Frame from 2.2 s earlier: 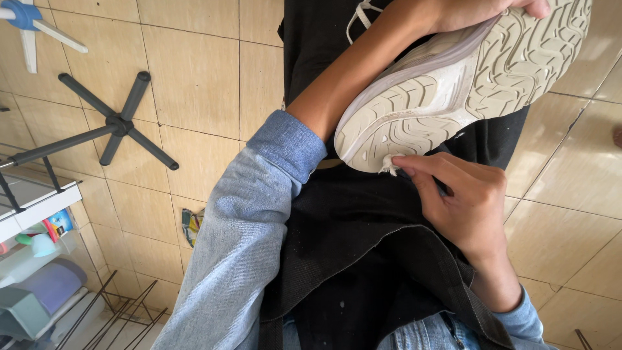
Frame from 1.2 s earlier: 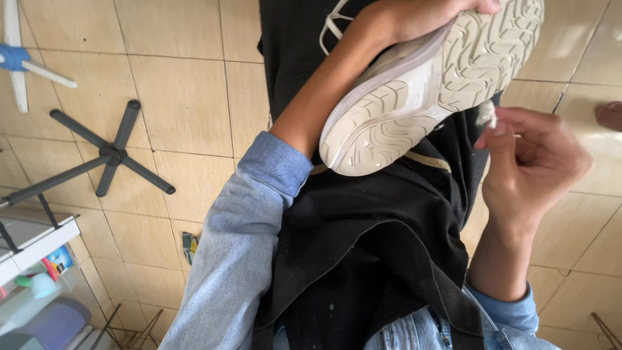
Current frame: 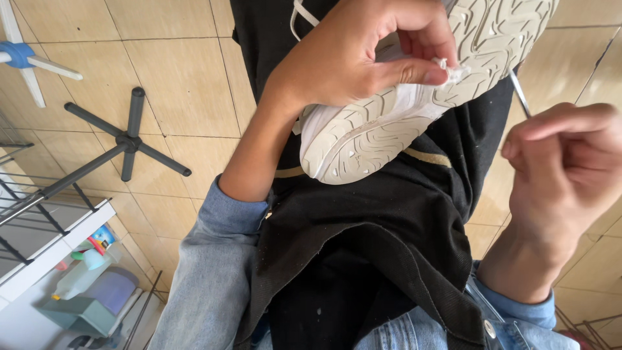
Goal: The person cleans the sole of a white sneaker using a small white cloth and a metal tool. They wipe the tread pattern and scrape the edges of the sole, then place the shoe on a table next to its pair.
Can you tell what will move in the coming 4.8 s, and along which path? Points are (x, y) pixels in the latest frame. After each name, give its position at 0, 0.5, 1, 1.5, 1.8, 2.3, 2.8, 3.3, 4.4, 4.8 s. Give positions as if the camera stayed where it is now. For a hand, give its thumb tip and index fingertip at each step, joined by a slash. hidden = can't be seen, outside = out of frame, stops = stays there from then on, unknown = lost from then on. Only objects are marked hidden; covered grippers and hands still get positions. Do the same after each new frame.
white and beige sneaker: (423, 95) (425, 99) (419, 99) (422, 95) (422, 96) (421, 107) (432, 111) (422, 82) (381, 199) (381, 199)
small white cloth: (448, 71) (447, 69) (445, 66) (446, 63) (447, 63) (449, 82) (405, 79) hidden (371, 198) (380, 209)
thin metal tool: (520, 95) (461, 174) (472, 148) (471, 147) (468, 158) (457, 175) (516, 90) (434, 98) (423, 174) (427, 191)
left hand: (456, 84)/(447, 76) (452, 81)/(444, 75) (451, 77)/(445, 70) (450, 74)/(445, 69) (450, 75)/(444, 68) (456, 99)/(446, 87) (413, 96)/(410, 90) (349, 202)/(315, 106) (355, 247)/(360, 221) (356, 240)/(359, 208)
right hand: (536, 130)/(527, 145) (457, 187)/(453, 174) (474, 155)/(463, 144) (463, 149)/(471, 145) (459, 159)/(447, 169) (423, 160)/(434, 174) (497, 113)/(490, 106) (396, 156)/(406, 107) (389, 196)/(395, 181) (385, 188)/(394, 198)

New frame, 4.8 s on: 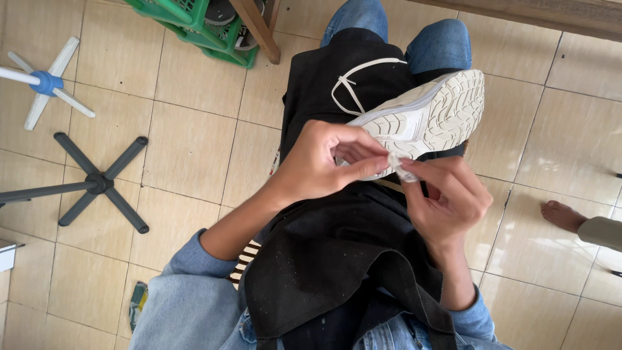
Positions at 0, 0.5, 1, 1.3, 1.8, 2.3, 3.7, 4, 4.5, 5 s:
white and beige sneaker: (418, 119) (418, 119) (418, 119) (418, 119) (418, 119) (422, 117) (425, 140) (422, 143) stops
small white cloth: (399, 165) (382, 167) (384, 174) (388, 165) (415, 187) (400, 168) (434, 262) (430, 267) (421, 260) (431, 260)
thin metal tool: (426, 165) (429, 180) (432, 195) (401, 170) (409, 171) (415, 172) hidden (487, 286) (472, 276) (477, 276)
left hand: (388, 171)/(390, 155) (381, 171)/(383, 162) (383, 176)/(389, 164) (379, 162)/(386, 156) (410, 188)/(404, 175) (378, 137)/(408, 106) (388, 263)/(452, 211) (391, 266)/(452, 213) (392, 269)/(447, 218) (402, 267)/(448, 219)
right hand: (398, 165)/(405, 166) (424, 183)/(411, 167) (427, 191)/(431, 195) (410, 180)/(414, 183) (403, 172)/(411, 171) (404, 178)/(408, 179) (469, 283)/(442, 264) (447, 294)/(436, 266) (449, 288)/(430, 260) (452, 278)/(434, 257)

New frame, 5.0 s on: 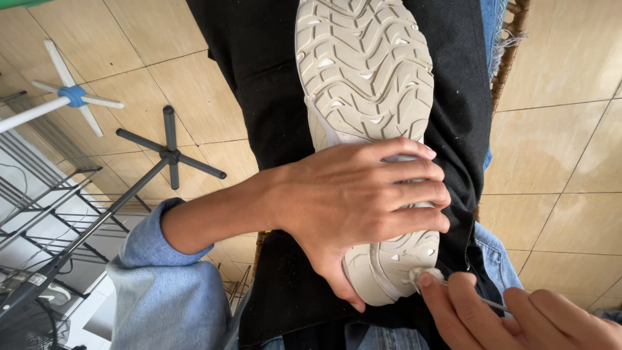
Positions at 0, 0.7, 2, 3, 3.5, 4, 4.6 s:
white and beige sneaker: (369, 134) (360, 131) (332, 178) hidden hidden hidden hidden
small white cloth: (425, 278) (447, 263) (406, 289) hidden hidden hidden hidden
thin metal tool: (489, 302) (528, 288) hidden hidden hidden hidden hidden
left hand: (367, 327)/(444, 225) (357, 325)/(435, 219) (342, 320)/(441, 213) unknown
right hand: (454, 302)/(427, 277) (503, 300)/(447, 262) (445, 274)/(406, 286) unknown

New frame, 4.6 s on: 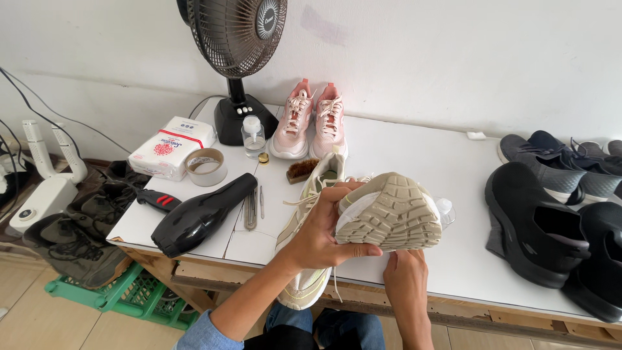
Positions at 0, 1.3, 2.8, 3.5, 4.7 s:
white and beige sneaker: (387, 216) (284, 174) (305, 171) (324, 164) (330, 168)
white and beige sneaker: (305, 219) (371, 240) (425, 186) (397, 173) (408, 179)
left hand: (376, 260)/(359, 204) (270, 131)/(277, 132) (288, 124)/(272, 128) (310, 98)/(308, 88) (308, 106)/(330, 96)
right hand: (399, 263)/(395, 275) (380, 300)/(382, 274) (452, 169)/(462, 145) (420, 109)/(411, 93) (452, 122)/(427, 104)

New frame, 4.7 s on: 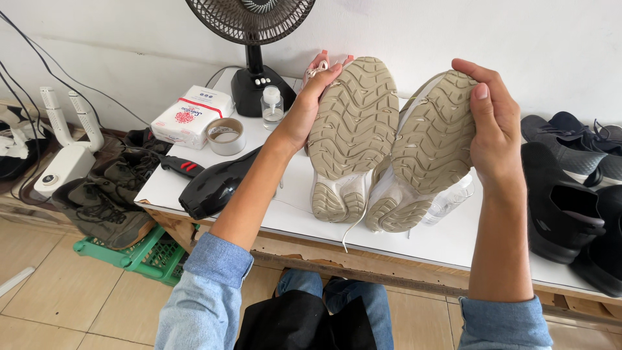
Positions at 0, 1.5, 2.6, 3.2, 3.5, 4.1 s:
white and beige sneaker: (350, 138) (353, 146) (356, 165) (360, 193) (334, 201) (327, 203)
white and beige sneaker: (428, 151) (437, 162) (445, 173) (459, 206) (405, 218) (394, 211)
left hand: (334, 72)/(353, 64) (347, 100)/(370, 96) (322, 114)/(363, 132) (356, 240)/(353, 158) (325, 268)/(326, 234) (317, 310)/(322, 258)
right hand: (482, 90)/(456, 72) (471, 125)/(478, 84) (487, 160)/(499, 114) (444, 249)/(490, 158) (407, 282)/(427, 263) (367, 305)/(377, 279)

